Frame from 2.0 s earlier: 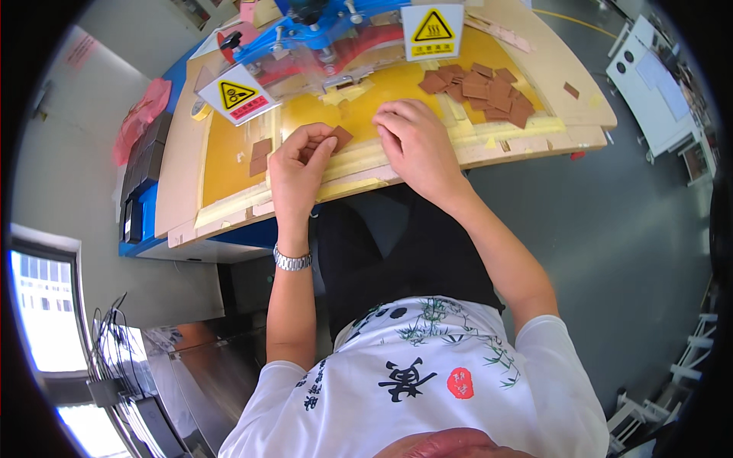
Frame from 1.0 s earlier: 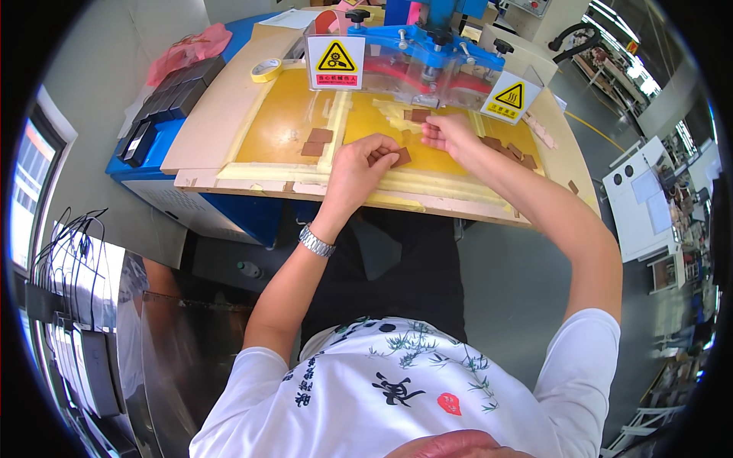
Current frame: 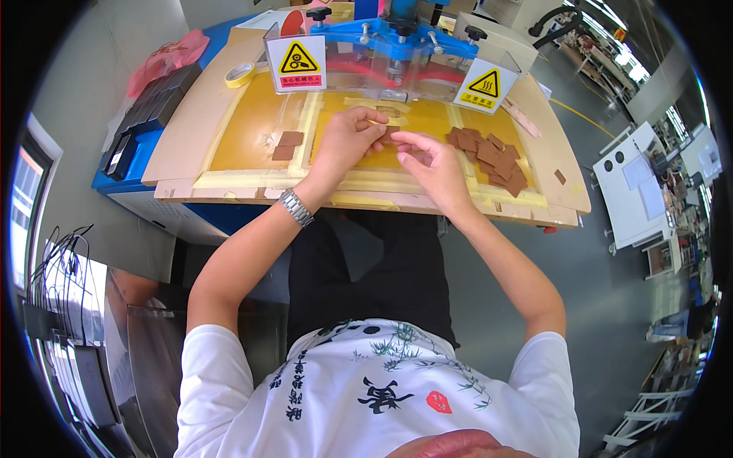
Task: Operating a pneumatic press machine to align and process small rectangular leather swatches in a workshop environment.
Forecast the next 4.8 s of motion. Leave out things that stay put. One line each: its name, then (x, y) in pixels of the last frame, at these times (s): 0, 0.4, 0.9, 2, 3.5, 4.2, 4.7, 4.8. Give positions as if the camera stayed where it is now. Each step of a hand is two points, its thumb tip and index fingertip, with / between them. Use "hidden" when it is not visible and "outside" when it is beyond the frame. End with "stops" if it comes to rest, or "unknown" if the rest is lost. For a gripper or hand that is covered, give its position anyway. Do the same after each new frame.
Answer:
brown leather swatch: (389, 135) (385, 111) hidden hidden (392, 112) stops
left hand: (383, 126)/(385, 122) (357, 129)/(360, 116) (352, 118)/(366, 104) (358, 116)/(371, 105) (373, 125)/(384, 106) (368, 125)/(376, 107) (293, 152)/(296, 135) (293, 152)/(296, 133)
right hand: (400, 156)/(394, 137) (396, 121)/(394, 108) (369, 121)/(364, 108) (369, 129)/(374, 125) (407, 128)/(402, 107) (407, 130)/(396, 113) (397, 166)/(388, 156) (394, 174)/(386, 162)

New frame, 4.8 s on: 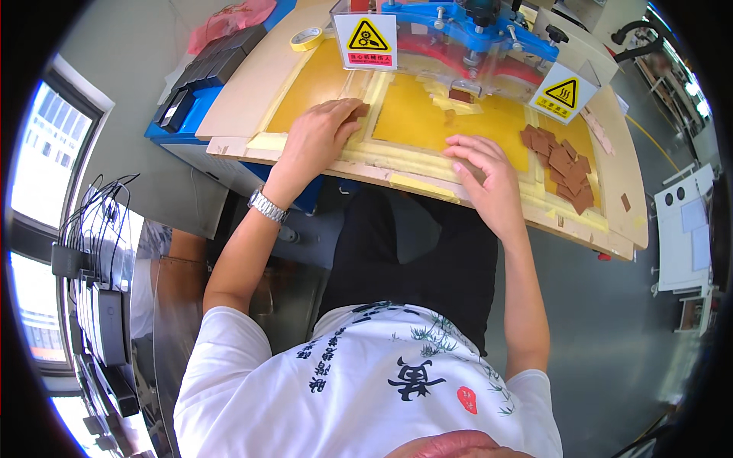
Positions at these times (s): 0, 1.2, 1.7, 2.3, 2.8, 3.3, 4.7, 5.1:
brown leather swatch: (361, 110) (382, 112) (393, 117) (442, 132) (442, 132) (432, 140) (427, 135) (428, 134)
left hand: (356, 123)/(360, 104) (375, 113)/(377, 108) (389, 122)/(393, 116) (438, 128)/(437, 128) (438, 128)/(437, 127) (424, 135)/(424, 134) (419, 129)/(421, 128) (421, 129)/(423, 128)
right hand: (459, 163)/(453, 148) (456, 163)/(452, 151) (459, 162)/(454, 150) (474, 152)/(474, 122) (476, 153)/(481, 127) (464, 159)/(476, 131) (459, 155)/(469, 135) (454, 157)/(461, 136)

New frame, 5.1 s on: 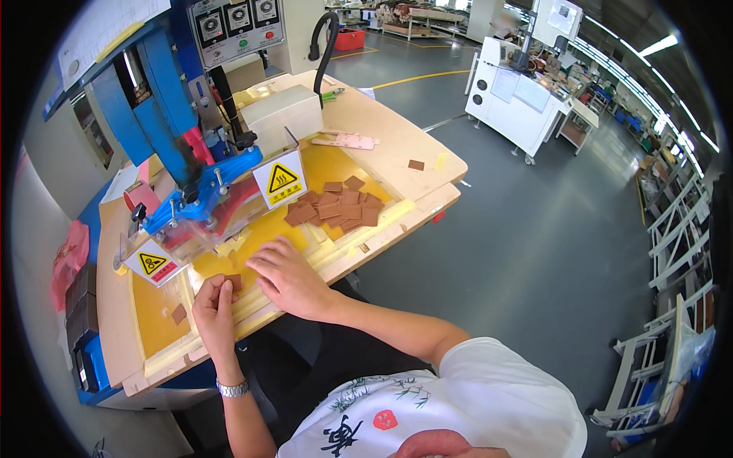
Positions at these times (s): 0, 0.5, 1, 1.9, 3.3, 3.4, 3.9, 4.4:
right hand: (260, 281)/(251, 264) (269, 274)/(260, 257) stops

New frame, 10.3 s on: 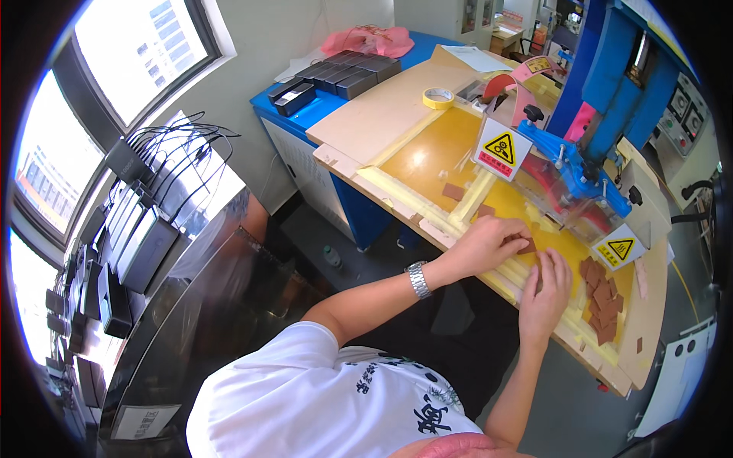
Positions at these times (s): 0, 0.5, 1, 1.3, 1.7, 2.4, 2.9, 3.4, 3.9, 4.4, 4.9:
brown leather swatch: (526, 245) (525, 247) (522, 243) (525, 249) (525, 247) (533, 242) (540, 242) (546, 211) stops
left hand: (525, 243)/(525, 238) (524, 244)/(524, 240) (519, 241)/(519, 238) (523, 247)/(524, 243) (524, 244)/(525, 239) (527, 236)/(537, 230) (530, 228)/(538, 223) (512, 209)/(526, 200) (524, 212)/(541, 203) stops
right hand: (537, 269)/(543, 254) (538, 267)/(544, 252) (554, 254)/(557, 239) (555, 216)/(550, 213) (556, 208)/(554, 210) (534, 276)/(540, 252) (533, 267)/(539, 244) (539, 226)/(548, 210) (543, 232)/(552, 215) stops

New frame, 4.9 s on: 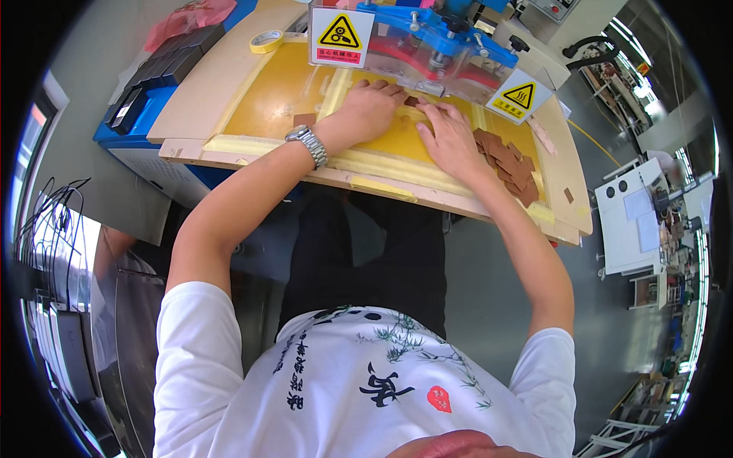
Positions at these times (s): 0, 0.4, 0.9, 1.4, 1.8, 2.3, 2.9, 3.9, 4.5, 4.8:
brown leather swatch: hidden hidden hidden hidden (522, 174) (447, 150) (434, 139) (434, 139) (436, 145) (434, 150)
left hand: (391, 109)/(404, 94) (391, 107)/(406, 91) (404, 163)/(428, 150) (411, 171)/(429, 157) (413, 169)/(425, 157) (445, 154)/(443, 162) (423, 138)/(428, 125) (423, 141)/(427, 126) (422, 141)/(423, 140) (428, 162)/(421, 162)
right hand: (421, 126)/(420, 104) (427, 123)/(425, 105) (480, 153)/(485, 131) (512, 168)/(520, 152) (515, 168)/(523, 164) (453, 148)/(449, 146) (439, 145)/(438, 124) (435, 152)/(438, 123) (439, 153)/(440, 124) (442, 146)/(439, 136)

